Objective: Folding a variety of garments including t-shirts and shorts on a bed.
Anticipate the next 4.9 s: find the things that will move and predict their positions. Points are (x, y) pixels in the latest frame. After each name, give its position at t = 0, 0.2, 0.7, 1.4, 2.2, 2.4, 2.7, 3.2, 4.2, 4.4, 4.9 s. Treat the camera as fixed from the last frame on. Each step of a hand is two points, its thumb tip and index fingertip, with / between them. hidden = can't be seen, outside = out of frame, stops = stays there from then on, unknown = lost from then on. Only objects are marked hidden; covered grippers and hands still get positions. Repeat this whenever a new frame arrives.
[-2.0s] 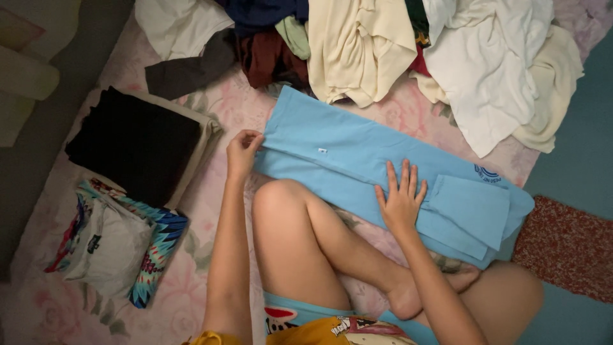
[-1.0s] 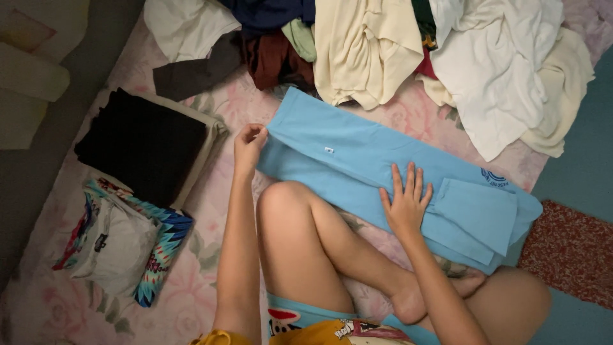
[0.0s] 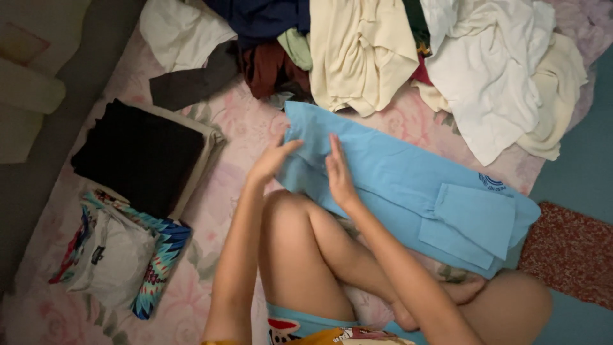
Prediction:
light blue t-shirt: (402, 189) (430, 197) (463, 209) (477, 229) (477, 237) (483, 236) (491, 238) (439, 212) (428, 206) (426, 207) (423, 208)
left hand: (302, 144)/(296, 130) (356, 172)/(351, 142) (498, 232)/(509, 192) (553, 286)/(577, 260) (471, 174)/(467, 165) (475, 185)/(485, 167) (458, 197)/(436, 173) (391, 169)/(376, 151) (408, 167)/(415, 145) (407, 170)/(417, 148) (375, 171)/(361, 148)
right hand: (332, 157)/(333, 135) (378, 145)/(355, 135) (501, 223)/(488, 194) (558, 263)/(542, 251) (532, 257)/(527, 257) (535, 256)/(555, 251) (500, 230)/(529, 216) (464, 221)/(481, 200) (452, 203)/(472, 180) (399, 191)/(414, 169) (452, 208)/(473, 191)

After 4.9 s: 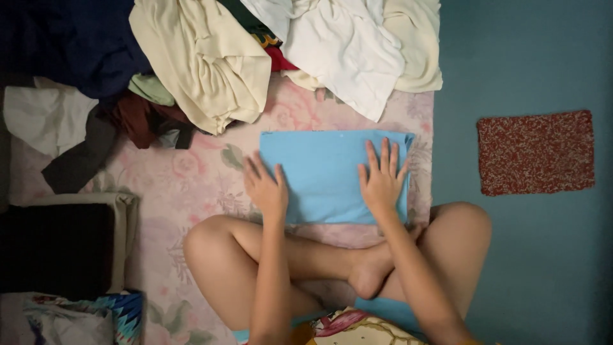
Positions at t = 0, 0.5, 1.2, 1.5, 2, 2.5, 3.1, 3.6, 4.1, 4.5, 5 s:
light blue t-shirt: (334, 177) (340, 182) (378, 181) (382, 175) (385, 173) (386, 174) (418, 176) (380, 177) (367, 179) (368, 180) (362, 195)
left hand: (279, 165)/(256, 151) (302, 193)/(282, 168) (408, 195)/(419, 170) (415, 190)/(422, 165) (426, 172)/(432, 153) (417, 152)/(420, 118) (367, 145)/(363, 142) (342, 173)/(334, 154) (355, 177)/(346, 154) (346, 185)/(324, 169) (340, 191)/(325, 171)
right hand: (357, 165)/(367, 142) (332, 172)/(336, 147) (424, 167)/(402, 162) (419, 168)/(416, 158) (405, 202)/(426, 185) (404, 203)/(411, 196) (405, 226)/(413, 206) (365, 223)/(357, 209) (370, 178)/(378, 153) (394, 154)/(407, 142) (390, 179)/(386, 174)

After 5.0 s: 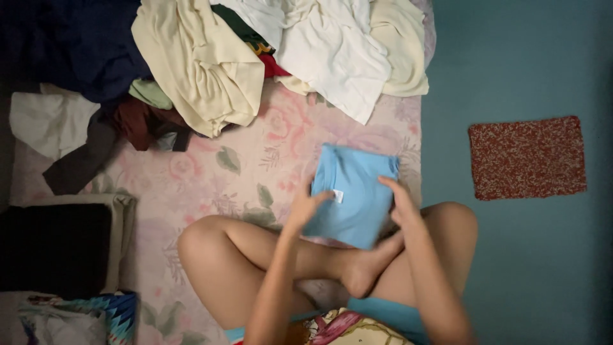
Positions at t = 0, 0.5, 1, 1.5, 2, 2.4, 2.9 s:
light blue t-shirt: (352, 195) (344, 176) (339, 177) (292, 208) (128, 298) outside outside
left hand: (330, 191)/(316, 172) (351, 153)/(349, 136) (307, 170)/(284, 161) (252, 225)/(255, 205) (113, 344)/(112, 313) outside outside
right hand: (378, 179)/(375, 175) (372, 209)/(371, 205) (372, 176)/(372, 171) (333, 195)/(327, 191) (148, 272)/(149, 253) outside/(2, 338) outside

